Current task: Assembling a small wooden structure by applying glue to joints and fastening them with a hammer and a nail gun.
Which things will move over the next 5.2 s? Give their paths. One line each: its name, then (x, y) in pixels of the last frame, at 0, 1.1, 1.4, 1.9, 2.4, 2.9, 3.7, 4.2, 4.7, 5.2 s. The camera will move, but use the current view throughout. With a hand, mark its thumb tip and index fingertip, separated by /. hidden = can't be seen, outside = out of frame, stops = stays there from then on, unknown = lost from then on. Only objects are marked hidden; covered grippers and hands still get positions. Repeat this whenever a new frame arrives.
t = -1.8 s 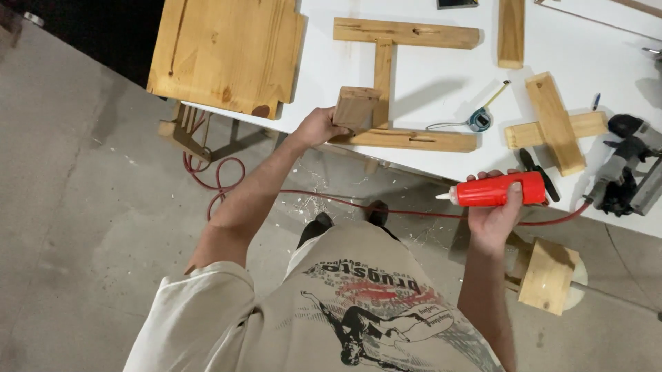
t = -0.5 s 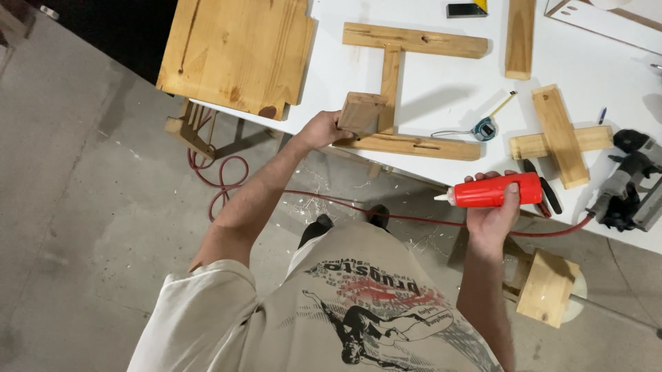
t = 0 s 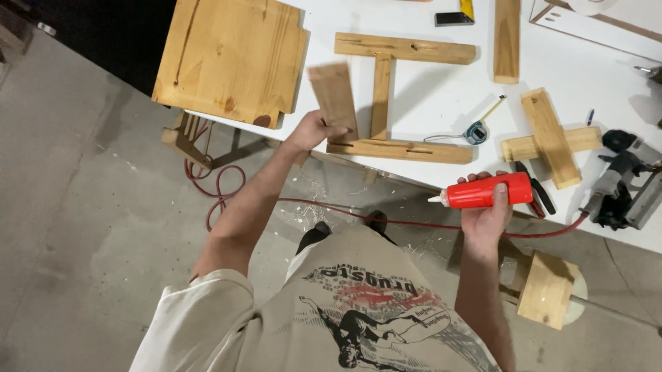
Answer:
wooden slat with tenon ends: (334, 100) (322, 132) (323, 132) (323, 134) (317, 124) (326, 118) (324, 121) (334, 130) stops
red glue bottle: (486, 192) (436, 154) (435, 157) (453, 137) (457, 156) (454, 157) (455, 145) (461, 166) (445, 161) (462, 145)
left hand: (347, 134)/(345, 122) (350, 139)/(344, 141) (353, 140)/(346, 142) (347, 141)/(341, 140) (314, 125)/(335, 129) (338, 117)/(324, 119) (343, 123)/(324, 122) (339, 120)/(329, 126) stops
right hand: (501, 185)/(501, 174) (413, 154)/(432, 131) (410, 155)/(428, 135) (439, 133)/(457, 115) (448, 157)/(466, 129) (439, 160)/(465, 132) (437, 141)/(463, 123) (454, 167)/(480, 140) (438, 160)/(460, 138) (462, 140)/(483, 121)

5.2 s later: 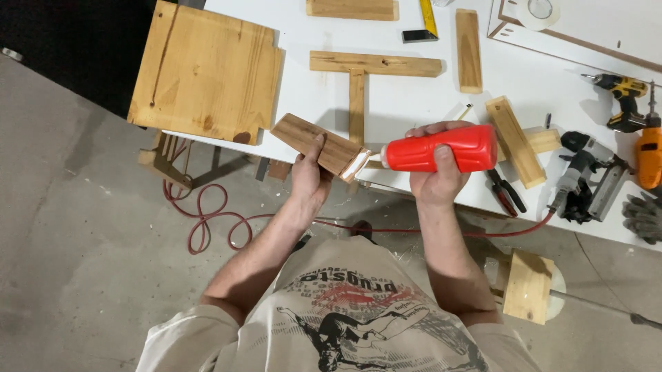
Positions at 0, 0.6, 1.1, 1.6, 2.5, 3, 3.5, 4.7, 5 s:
wooden slat with tenon ends: (320, 147) (293, 114) (288, 102) (287, 115) (281, 121) (285, 127) (293, 132) (314, 139) (318, 109)
red glue bottle: (439, 151) (445, 157) (435, 156) (423, 150) (405, 157) (425, 144) (435, 140) (446, 93) (450, 91)
left hand: (322, 133)/(314, 142) (293, 133)/(302, 120) (289, 115)/(302, 84) (297, 120)/(299, 87) (285, 121)/(289, 94) (287, 124)/(291, 99) (287, 125)/(296, 104) (306, 121)/(314, 121) (333, 106)/(319, 102)
right hand: (438, 147)/(455, 128) (459, 153)/(459, 137) (434, 156)/(446, 136) (407, 149)/(429, 129) (390, 159)/(407, 139) (414, 142)/(431, 124) (440, 134)/(447, 123) (463, 99)/(432, 100) (401, 110)/(400, 116)

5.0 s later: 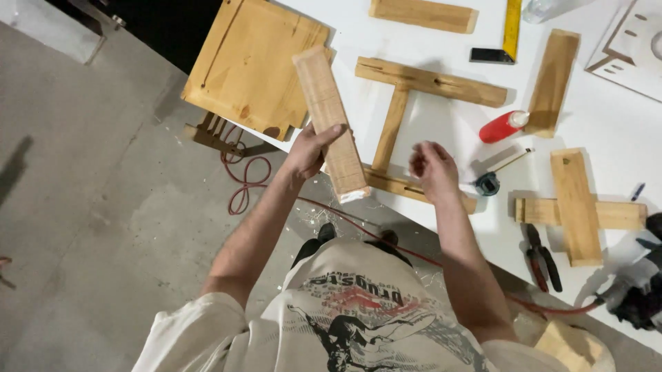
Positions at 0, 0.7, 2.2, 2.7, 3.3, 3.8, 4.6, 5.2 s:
wooden slat with tenon ends: (331, 124) (350, 147) (348, 152) (329, 162) (334, 161) (323, 158) (317, 164) (315, 145)
left hand: (343, 126)/(337, 115) (336, 174)/(342, 160) (334, 171)/(341, 159) (323, 179)/(324, 167) (334, 172)/(335, 152) (326, 172)/(329, 156) (335, 171)/(338, 157) (337, 165)/(338, 149)
right hand: (422, 142)/(420, 148) (358, 139)/(365, 131) (348, 148)/(353, 141) (339, 168)/(343, 154) (324, 172)/(333, 151) (430, 235)/(445, 227) (266, 126)/(290, 115) (278, 126)/(309, 134)

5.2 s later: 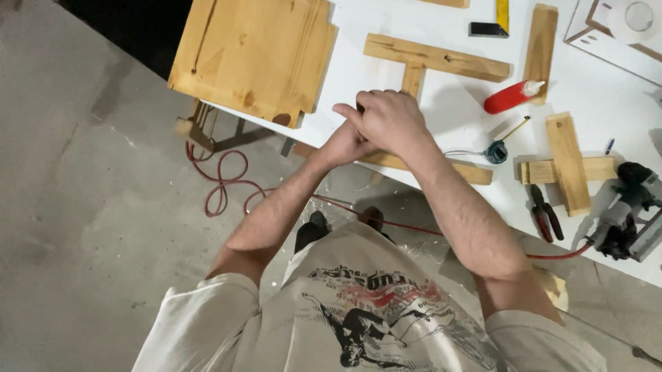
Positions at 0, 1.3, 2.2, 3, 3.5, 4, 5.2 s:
wooden slat with tenon ends: (366, 129) (394, 126) stops
left hand: (384, 148)/(380, 132) (299, 242)/(279, 220) outside outside outside outside outside
right hand: (339, 110)/(365, 117) (264, 211)/(254, 238) (29, 130)/(60, 118) outside outside outside outside

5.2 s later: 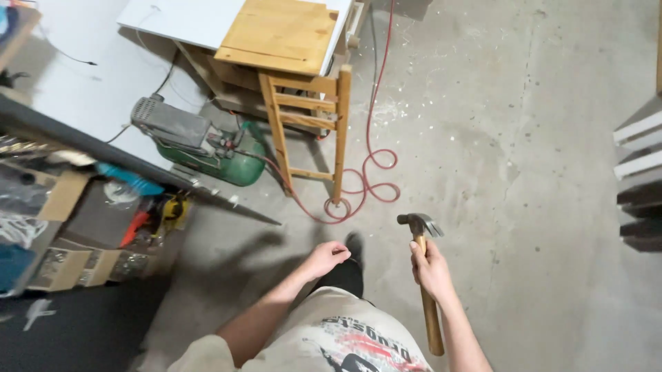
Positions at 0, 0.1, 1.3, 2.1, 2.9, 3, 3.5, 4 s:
claw hammer with wooden handle: (426, 279) (454, 235) outside outside outside outside outside outside
left hand: (349, 254)/(347, 251) (366, 217)/(363, 216) outside outside outside outside outside outside
right hand: (413, 243)/(413, 257) (440, 202)/(439, 213) outside outside outside outside outside outside

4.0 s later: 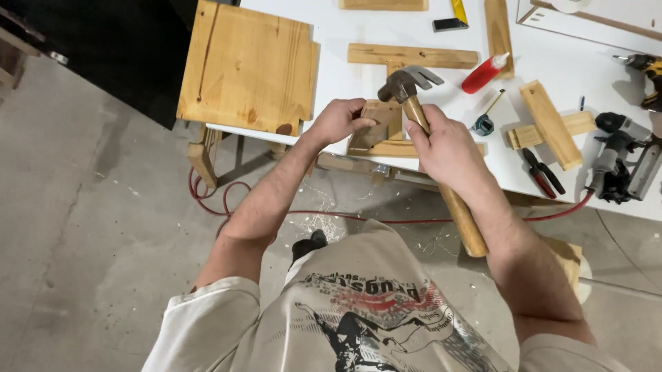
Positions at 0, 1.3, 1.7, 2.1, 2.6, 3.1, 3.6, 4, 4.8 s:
claw hammer with wooden handle: (434, 157) (458, 295) (442, 278) (436, 249) (497, 182) (501, 149) (515, 140) (506, 140) (506, 140)
left hand: (375, 126)/(365, 119) (302, 241)/(300, 241) (316, 221)/(314, 219) (322, 216)/(319, 214) (342, 217)/(331, 217) (335, 243)/(325, 244) (329, 208)/(322, 209) (337, 166)/(336, 155) (333, 181)/(335, 174)
right hand: (411, 125)/(415, 122) (461, 322)/(464, 323) (439, 287)/(446, 295) (428, 251)/(436, 250) (493, 170)/(502, 164) (498, 142)/(513, 134) (511, 140)/(516, 142) (436, 163)/(445, 145) (457, 161)/(465, 152)

